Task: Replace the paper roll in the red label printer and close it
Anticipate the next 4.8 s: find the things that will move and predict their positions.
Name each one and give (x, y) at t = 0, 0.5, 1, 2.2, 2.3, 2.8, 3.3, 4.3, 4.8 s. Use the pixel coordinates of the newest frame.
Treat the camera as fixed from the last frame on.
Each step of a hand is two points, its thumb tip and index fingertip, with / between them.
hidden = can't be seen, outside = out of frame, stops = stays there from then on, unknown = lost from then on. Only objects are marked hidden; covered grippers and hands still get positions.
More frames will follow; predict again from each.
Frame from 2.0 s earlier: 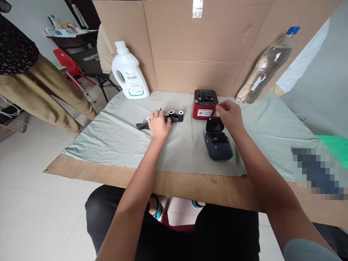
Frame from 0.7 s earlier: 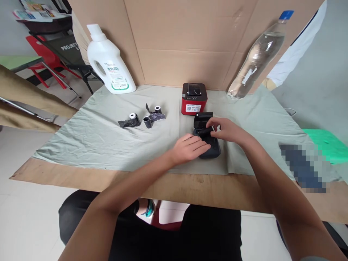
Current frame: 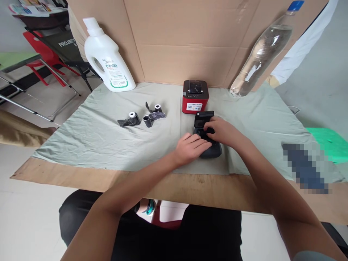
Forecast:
dark blue portable printer: (209, 145) (209, 145) (208, 145) (221, 106) (220, 102) (223, 104) stops
red label printer: (195, 97) (195, 97) (195, 97) (195, 97) (195, 97) (195, 97) (198, 115) (198, 131) (198, 131)
left hand: (205, 145)/(209, 145) (205, 147)/(210, 146) (199, 131)/(196, 122) (196, 139)/(197, 127) (196, 140)/(197, 127) (183, 108)/(181, 94) unknown
right hand: (209, 134)/(205, 133) (210, 122)/(209, 123) (213, 134)/(209, 123) (213, 116)/(237, 98) (213, 112)/(236, 96) (197, 105)/(210, 88) (195, 130)/(210, 104) (200, 143)/(213, 120) (212, 112)/(204, 117)

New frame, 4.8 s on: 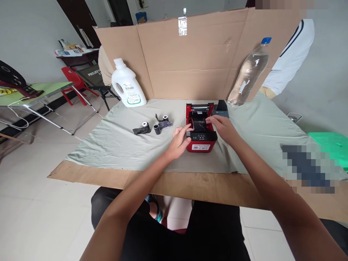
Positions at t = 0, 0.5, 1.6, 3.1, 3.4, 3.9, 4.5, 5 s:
black paper roll with printed tail: (200, 125) (199, 131) (180, 124) (171, 114) stops
black paper roll with purple printed tail: (157, 129) (157, 129) (157, 129) (157, 129) (164, 110) (202, 118) (200, 125) (199, 128)
left hand: (189, 137)/(191, 125) (195, 150)/(200, 140) (176, 128)/(175, 122) (182, 133)/(181, 132) (180, 132)/(179, 130) (193, 135)/(193, 125) (192, 139)/(196, 133) (194, 144)/(198, 135)
right hand: (210, 118)/(205, 123) (200, 132)/(199, 133) (182, 125)/(181, 125) (159, 126)/(153, 127) (167, 112)/(165, 110) (205, 118)/(204, 119) (203, 123)/(203, 122) (203, 128)/(199, 125)

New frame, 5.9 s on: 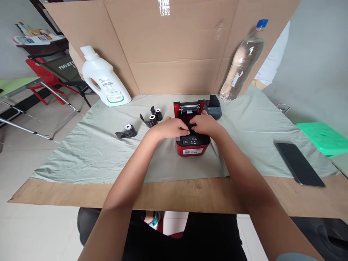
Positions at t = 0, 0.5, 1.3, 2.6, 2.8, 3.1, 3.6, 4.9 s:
left hand: (189, 132)/(186, 138) (188, 126)/(188, 132) (192, 122)/(191, 127) (179, 134)/(178, 114) (179, 134)/(179, 115) (179, 134)/(178, 114) (186, 134)/(185, 134) (184, 132)/(182, 130)
right hand: (194, 128)/(191, 129) (195, 128)/(192, 130) (198, 120)/(190, 111) (200, 131)/(193, 120) (201, 131)/(193, 119) (201, 132)/(193, 119) (200, 122)/(194, 109) (203, 129)/(194, 116)

